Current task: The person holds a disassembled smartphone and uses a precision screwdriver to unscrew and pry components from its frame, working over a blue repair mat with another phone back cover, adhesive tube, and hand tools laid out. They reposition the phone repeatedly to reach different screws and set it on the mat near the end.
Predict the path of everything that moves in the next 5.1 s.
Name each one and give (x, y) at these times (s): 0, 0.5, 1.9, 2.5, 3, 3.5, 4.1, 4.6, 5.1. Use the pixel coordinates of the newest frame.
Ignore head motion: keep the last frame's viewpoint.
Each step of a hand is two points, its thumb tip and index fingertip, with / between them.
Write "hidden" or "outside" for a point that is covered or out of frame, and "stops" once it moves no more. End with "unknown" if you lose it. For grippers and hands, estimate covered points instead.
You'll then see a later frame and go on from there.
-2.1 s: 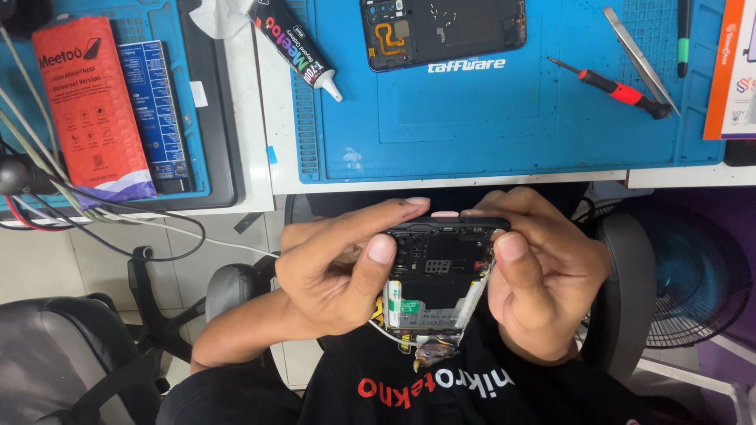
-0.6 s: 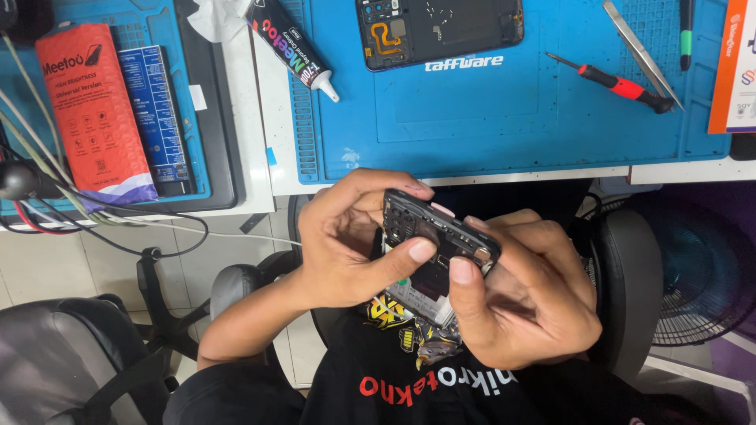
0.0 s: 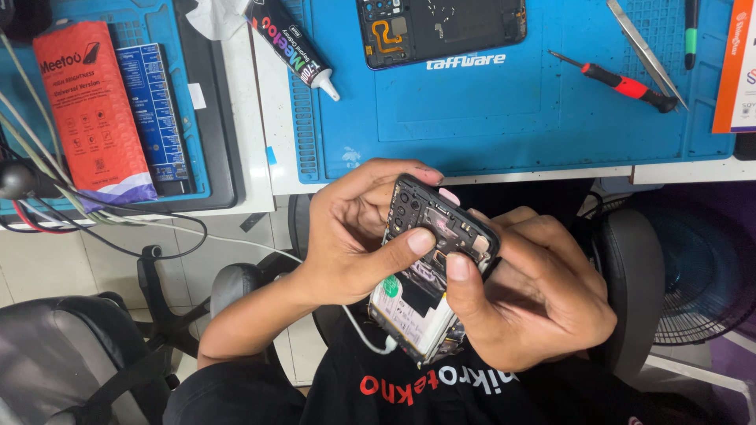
disassembled smartphone: (428, 267) (409, 303) (403, 306) (423, 290) (447, 287) (466, 237) (440, 227) (434, 236) (438, 240)
black motherboard cover: (439, 234) (441, 256) (452, 279) (454, 268) (460, 283) (474, 219) (449, 202) (444, 234) (449, 266)
left hand: (428, 237)/(433, 176) (429, 258)/(459, 179) (438, 287)/(478, 199) (441, 296)/(446, 166) (468, 301)/(421, 199) (450, 273)/(420, 139) (454, 259)/(405, 155) (453, 252)/(400, 178) (461, 275)/(398, 178)
right hand: (455, 248)/(484, 217) (513, 293)/(506, 230) (519, 325)/(528, 254) (534, 302)/(549, 242) (548, 294)/(543, 261) (564, 214)/(560, 192) (490, 170)/(525, 152) (485, 202)/(543, 172) (497, 257)/(540, 237)

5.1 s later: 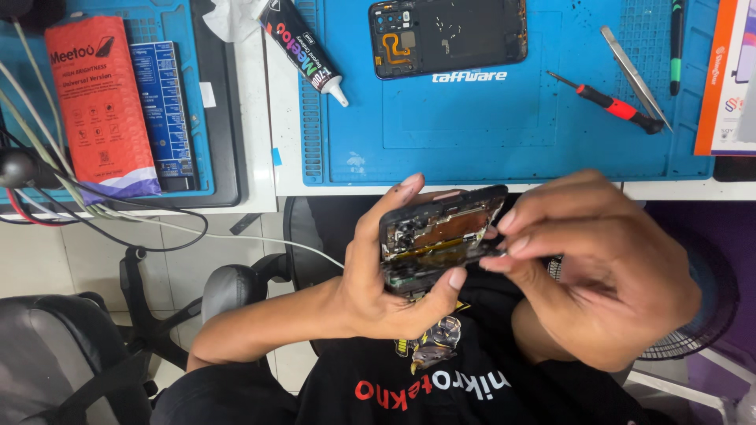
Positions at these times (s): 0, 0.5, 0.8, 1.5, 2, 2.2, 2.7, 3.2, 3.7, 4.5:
disassembled smartphone: (437, 238) (430, 250) (434, 251) (441, 259) (447, 260) (454, 263) (448, 255) (435, 244) (433, 247) (443, 241)
black motherboard cover: (446, 260) (452, 308) (475, 304) (562, 340) (518, 317) (520, 312) (524, 301) (521, 232) (486, 223) (453, 216)
left hand: (456, 271)/(405, 182) (443, 319)/(409, 166) (415, 316)/(415, 159) (407, 314)/(429, 161) (446, 325)/(433, 200) (452, 331)/(439, 208) (443, 315)/(437, 188) (425, 277)/(427, 160) (439, 281)/(420, 183) (436, 248)/(429, 183)
right hand: (488, 254)/(526, 235) (502, 295)/(546, 282) (530, 293)/(560, 272) (602, 319)/(631, 271) (525, 244)/(522, 212) (520, 236)/(521, 228) (522, 228)/(507, 210) (548, 189)/(550, 156) (515, 216)/(553, 184) (455, 211)/(517, 180)

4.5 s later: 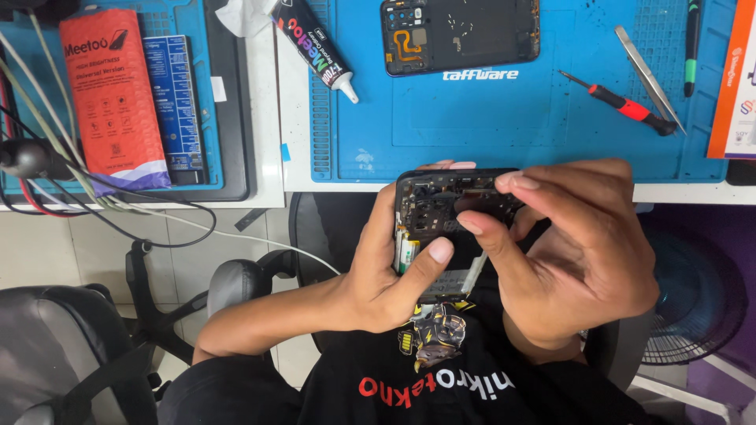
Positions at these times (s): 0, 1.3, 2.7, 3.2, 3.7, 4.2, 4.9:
disassembled smartphone: (449, 236) (444, 231) (444, 222) (453, 232) (456, 241) (456, 240) (464, 234)
black motherboard cover: (458, 213) (449, 209) (448, 181) (458, 202) (465, 202) (463, 202) (474, 205)
left hand: (442, 243)/(436, 180) (399, 189)/(445, 170) (402, 152)/(448, 139) (409, 183)/(451, 163) (417, 183)/(456, 162) (442, 206)/(440, 137) (426, 215)/(439, 138)
right hand: (461, 207)/(522, 178) (501, 202)/(484, 177) (499, 167)/(482, 155) (514, 190)/(498, 174) (497, 199)/(496, 192) (493, 198)/(489, 193) (505, 211)/(503, 182)

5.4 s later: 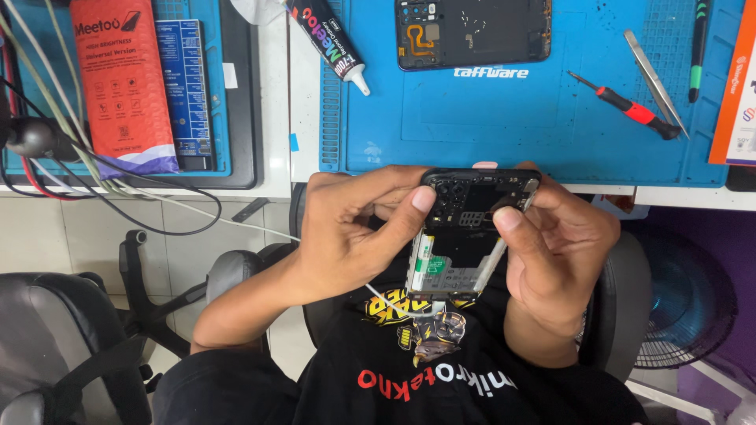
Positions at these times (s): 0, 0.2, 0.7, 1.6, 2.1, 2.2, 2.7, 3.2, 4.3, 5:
disassembled smartphone: (465, 234) (455, 229) (447, 218) (438, 240) (443, 250) (443, 252) (434, 232) (426, 202) (409, 184) (412, 174)
black motherboard cover: (475, 205) (466, 198) (453, 183) (441, 220) (446, 233) (447, 235) (438, 207) (434, 166) (410, 152) (412, 138)
left hand: (424, 192)/(440, 170) (412, 181)/(429, 163) (405, 167)/(420, 158) (440, 223)/(430, 195) (448, 231)/(449, 204) (446, 233)/(447, 210) (438, 207)/(445, 183) (438, 153)/(450, 146) (409, 141)/(415, 129) (416, 125)/(418, 113)
right hand: (503, 213)/(499, 186) (495, 211)/(492, 177) (488, 211)/(496, 182) (511, 233)/(508, 190) (505, 232)/(505, 212) (505, 233)/(506, 214) (494, 203)/(495, 183) (680, 60)/(680, 52) outside outside

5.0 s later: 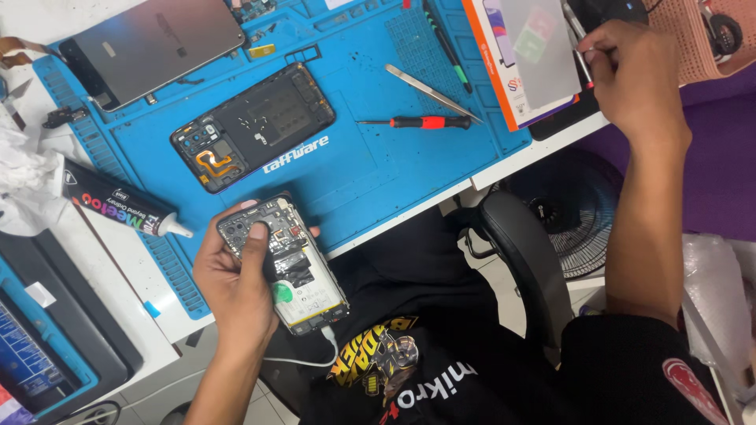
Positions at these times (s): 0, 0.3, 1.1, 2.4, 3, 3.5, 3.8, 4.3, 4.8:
disassembled smartphone: (283, 264) (283, 264) (282, 261) (307, 255) (310, 255) stops
black motherboard cover: (265, 234) (264, 233) (263, 230) (293, 221) (300, 220) stops
silver precision screwdriver with red cap: (580, 41) (588, 34) (576, 11) (370, 152) (248, 45) (254, 62) (249, 64) (263, 68) (326, 155)
left hand: (259, 224)/(260, 208) (259, 224)/(258, 206) (257, 222)/(257, 206) (287, 213)/(289, 188) (297, 215)/(297, 189) (298, 216)/(297, 190) (298, 217)/(298, 191) (298, 215)/(297, 188) (298, 218)/(294, 196)
right hand: (598, 55)/(590, 49) (584, 64)/(590, 57) (574, 15)/(578, 18) (401, 111)/(355, 88) (279, 52)/(281, 58) (282, 78)/(286, 80) (279, 84)/(280, 87) (289, 111)/(296, 112) (307, 184)/(318, 178)

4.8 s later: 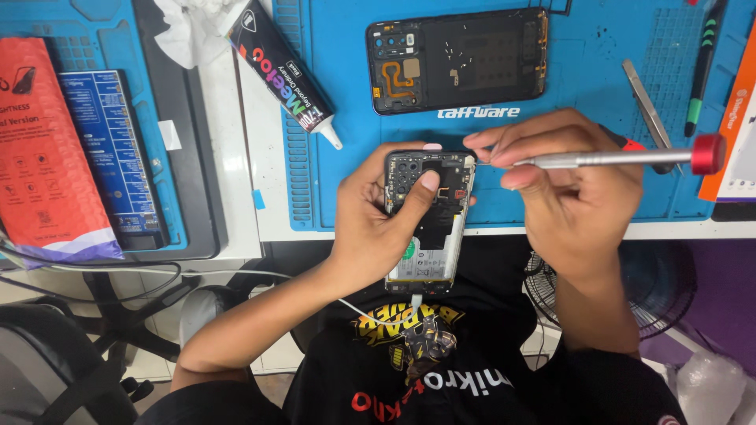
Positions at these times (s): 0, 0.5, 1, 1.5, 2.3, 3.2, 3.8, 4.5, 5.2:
disassembled smartphone: (426, 222) (426, 222) (421, 227) (408, 240) (405, 243) (420, 239) (421, 237) (405, 263) (422, 261)
black motherboard cover: (430, 184) (428, 185) (426, 185) (423, 190) (422, 193) (430, 201) (432, 197) (421, 222) (424, 234)
silver precision screwdriver with red cap: (602, 158) (582, 179) (536, 159) (475, 189) (464, 195) (488, 221) (519, 244) (633, 120) (634, 239)
left hand: (434, 177)/(438, 151) (434, 178)/(435, 153) (432, 178)/(435, 156) (443, 185)/(442, 169) (441, 196)/(440, 180) (452, 199)/(445, 176) (452, 196)/(446, 172) (431, 229)/(445, 207) (449, 248)/(443, 221)
right hand: (504, 161)/(506, 155) (490, 170)/(498, 169) (466, 171)/(516, 112) (462, 207)/(479, 154) (404, 205)/(431, 157) (471, 249)/(488, 212) (508, 255)/(541, 238) (628, 132)/(627, 152) (598, 252)/(599, 241)

